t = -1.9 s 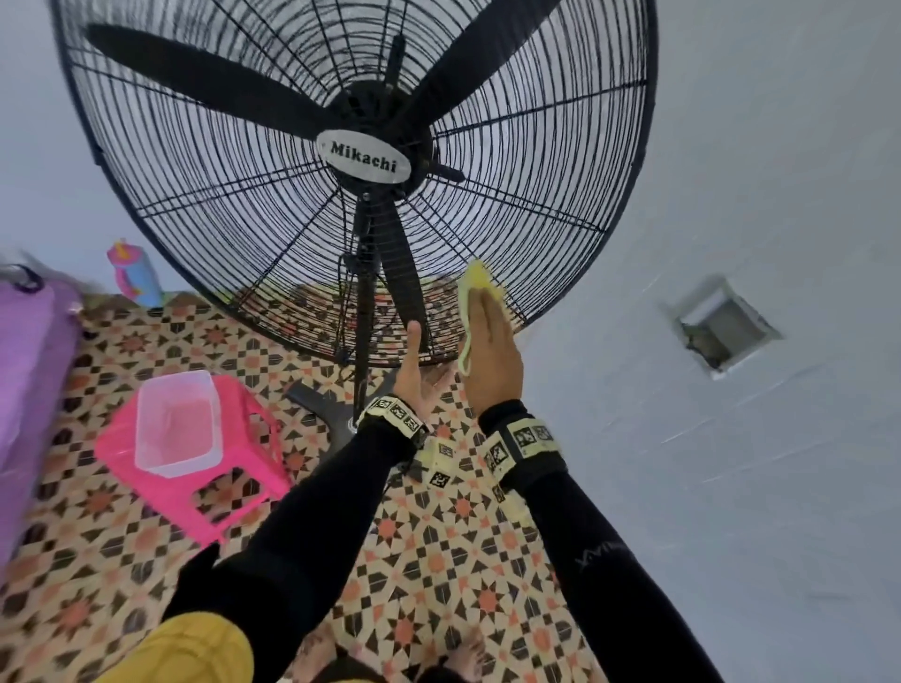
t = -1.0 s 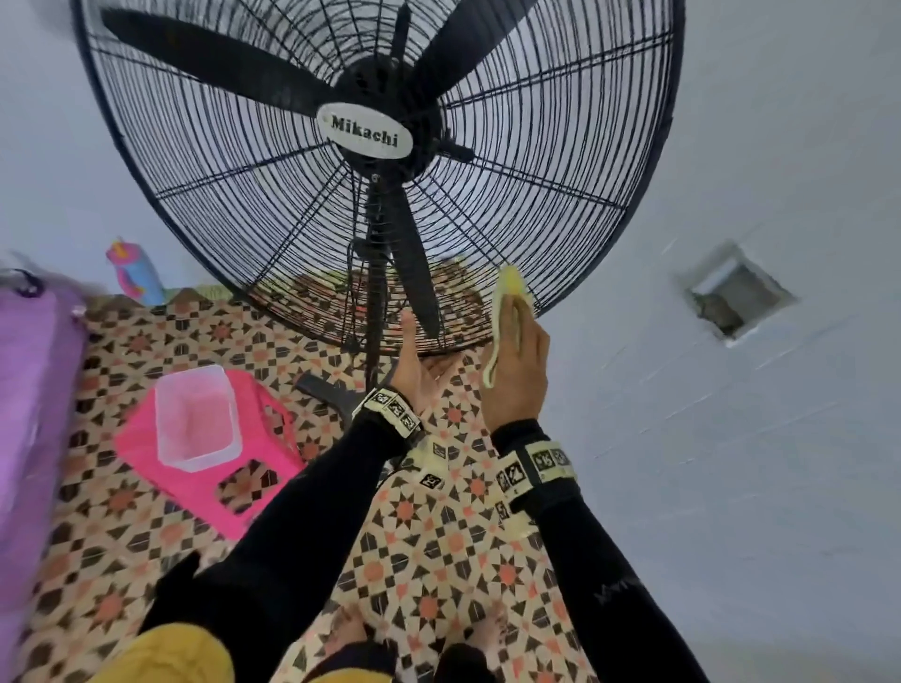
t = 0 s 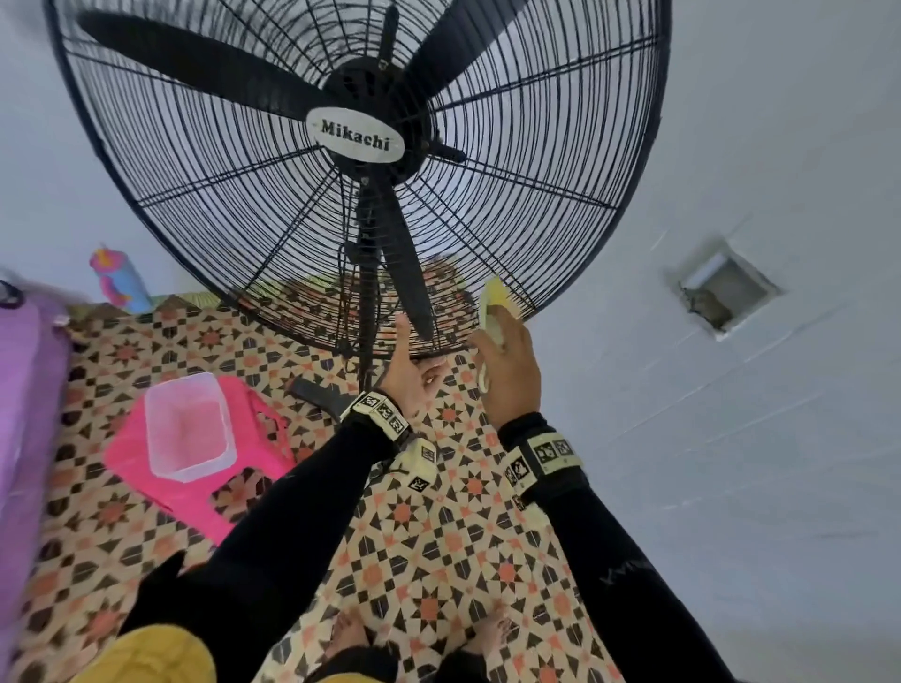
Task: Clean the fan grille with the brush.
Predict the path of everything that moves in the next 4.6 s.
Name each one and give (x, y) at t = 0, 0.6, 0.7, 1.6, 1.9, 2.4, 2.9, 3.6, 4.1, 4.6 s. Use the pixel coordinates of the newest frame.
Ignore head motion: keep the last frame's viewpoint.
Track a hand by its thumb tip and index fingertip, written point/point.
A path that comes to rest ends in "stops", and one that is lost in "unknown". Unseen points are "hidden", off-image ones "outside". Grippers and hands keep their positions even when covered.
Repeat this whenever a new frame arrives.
yellow scrub brush: (494, 310) (447, 332) (457, 331) (533, 310) (430, 350) (448, 351) (523, 346) (506, 355) (473, 371) (502, 358)
right hand: (480, 377)/(466, 346) (450, 388)/(436, 372) (465, 378)/(450, 360) (516, 365)/(530, 316) (447, 396)/(437, 353) (472, 400)/(459, 351) (514, 372)/(527, 356) (489, 374)/(498, 369) (481, 389)/(480, 391) (502, 380)/(499, 379)

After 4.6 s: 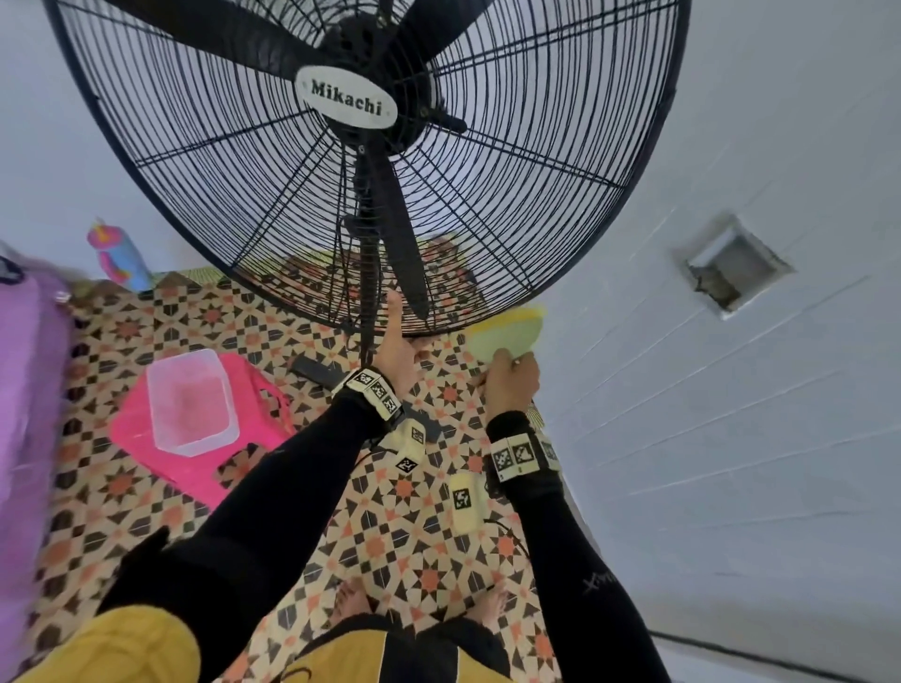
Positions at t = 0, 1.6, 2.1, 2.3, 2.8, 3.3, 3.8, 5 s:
yellow scrub brush: (504, 335) (505, 308) (476, 319) (469, 293) (444, 206) (346, 127) (417, 208) (419, 213)
black pedestal fan: (370, 87) (371, 88) (372, 88) (373, 87) (378, 84) (369, 67) (369, 81) (374, 86)
right hand: (505, 357)/(501, 357) (480, 353)/(501, 308) (504, 342)/(506, 342) unknown

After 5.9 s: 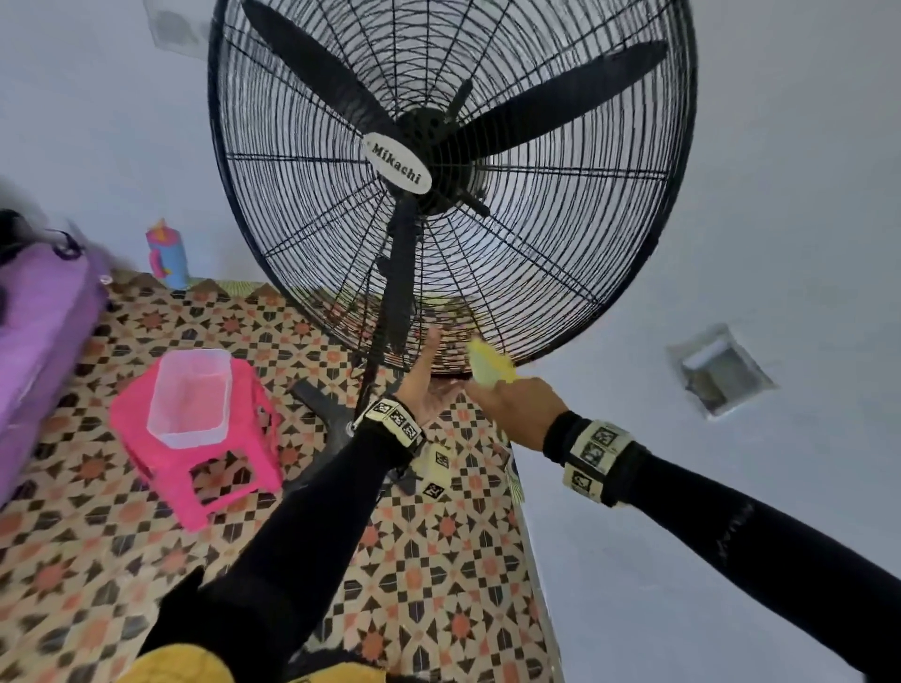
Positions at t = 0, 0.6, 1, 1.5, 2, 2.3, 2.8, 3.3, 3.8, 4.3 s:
yellow scrub brush: (489, 365) (485, 385) (512, 384) (468, 320) (464, 342) (469, 337) (463, 346) (439, 254) (454, 226) (433, 222)
black pedestal fan: (428, 162) (428, 161) (433, 162) (429, 161) (433, 162) (429, 161) (445, 167) (455, 168) stops
left hand: (441, 333)/(457, 360) (428, 330)/(445, 364) (433, 332)/(456, 368) (433, 349)/(443, 352) (490, 345)/(469, 362) (443, 343)/(450, 369) (471, 323)/(469, 358) (436, 277)/(415, 257) (446, 259)/(432, 227) (408, 203)/(409, 213)
right hand: (500, 405)/(472, 387) (520, 421)/(478, 406) (512, 417)/(482, 401) (462, 360)/(445, 332) (450, 379)/(445, 362) (446, 377)/(448, 364) (429, 396)/(449, 327) (585, 251)/(652, 201) (601, 247)/(631, 275) (600, 246)/(614, 266)

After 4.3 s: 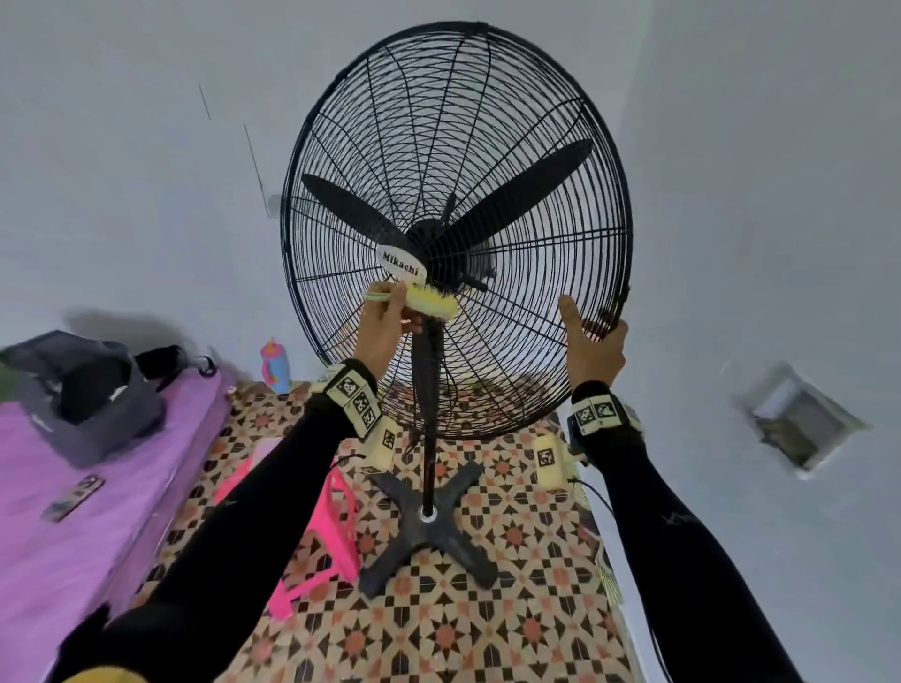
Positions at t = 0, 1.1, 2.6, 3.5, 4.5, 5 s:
yellow scrub brush: (422, 300) (411, 316) (412, 335) (435, 321) (461, 327) (456, 369)
left hand: (400, 288)/(403, 296) (398, 316)/(395, 313) (398, 337)/(398, 328) (418, 323)/(416, 311) (446, 341)/(442, 331) (445, 378)/(439, 374)
right hand: (566, 297)/(602, 314) (560, 299)/(603, 317) (542, 304)/(586, 321) stops

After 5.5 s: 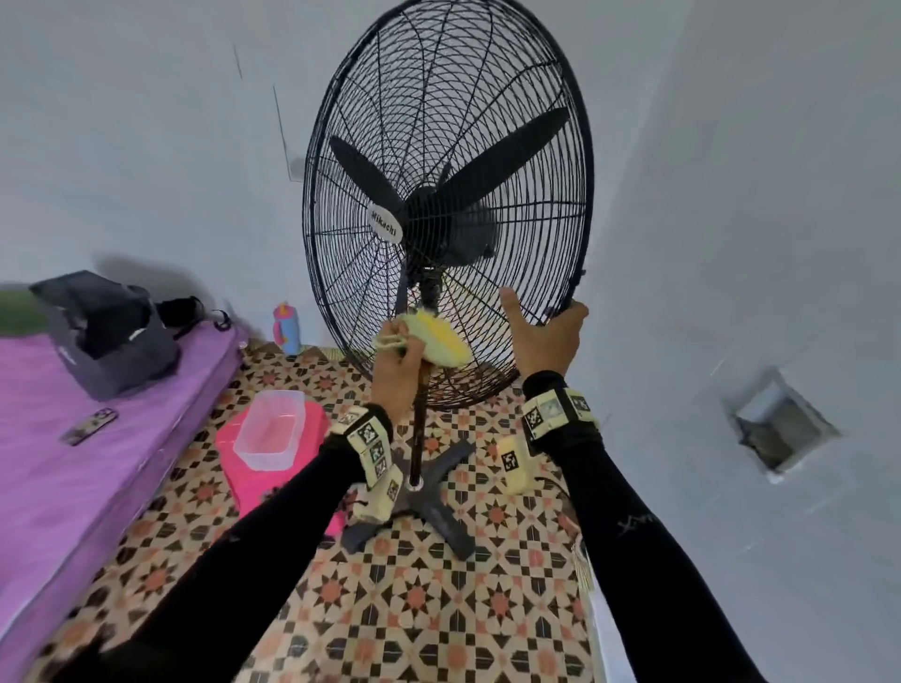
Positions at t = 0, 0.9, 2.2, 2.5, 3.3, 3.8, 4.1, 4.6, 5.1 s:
yellow scrub brush: (434, 339) (457, 317) (484, 368) (450, 409) (435, 303) (390, 236) (389, 243) (442, 290) (432, 285)
black pedestal fan: (434, 225) (433, 223) (446, 239) (448, 236) (435, 227) (419, 219) (416, 217) (422, 221) (425, 223)
left hand: (423, 334)/(422, 326) (440, 321)/(440, 317) (496, 393)/(490, 402) (469, 423)/(465, 433) (400, 290)/(402, 286) (366, 217)/(373, 231) (361, 221)/(369, 233) (413, 261)/(413, 273) (410, 269)/(416, 278)
right hand: (506, 286)/(558, 300) (524, 276)/(551, 301) (491, 283)/(541, 301) (496, 284)/(542, 301) (496, 284)/(530, 307) (527, 251)/(554, 266) (531, 254)/(557, 271) (529, 254)/(551, 269) (522, 257)/(547, 273)

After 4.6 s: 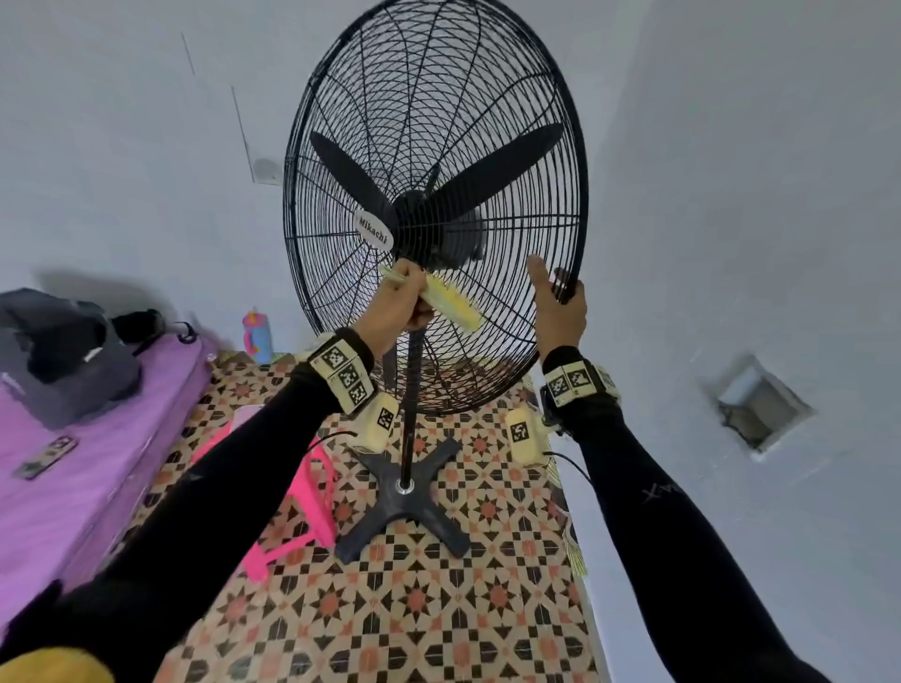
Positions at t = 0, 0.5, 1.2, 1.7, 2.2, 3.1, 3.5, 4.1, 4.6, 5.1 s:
yellow scrub brush: (446, 300) (438, 296) (514, 344) (467, 309) (511, 349) (478, 333) (489, 320) (482, 322) (427, 259) (392, 220)
black pedestal fan: (422, 231) (427, 233) (435, 240) (436, 240) (444, 244) (460, 247) (468, 247) (472, 248) (440, 235) (404, 219)
left hand: (415, 272)/(417, 285) (415, 281)/(421, 290) (487, 334)/(482, 335) (448, 310)/(451, 317) (531, 366)/(501, 363) (471, 331)/(465, 337) (476, 324)/(469, 331) (456, 326)/(451, 322) (399, 252)/(390, 251) (365, 218)/(381, 225)
right hand: (534, 262)/(552, 274) (529, 265)/(548, 278) (555, 261)/(548, 273) (551, 263)/(545, 278) (547, 260)/(534, 291) (543, 268)/(537, 299) (543, 268)/(537, 301) (547, 268)/(541, 298) (527, 202)/(557, 215) (536, 186)/(567, 207)

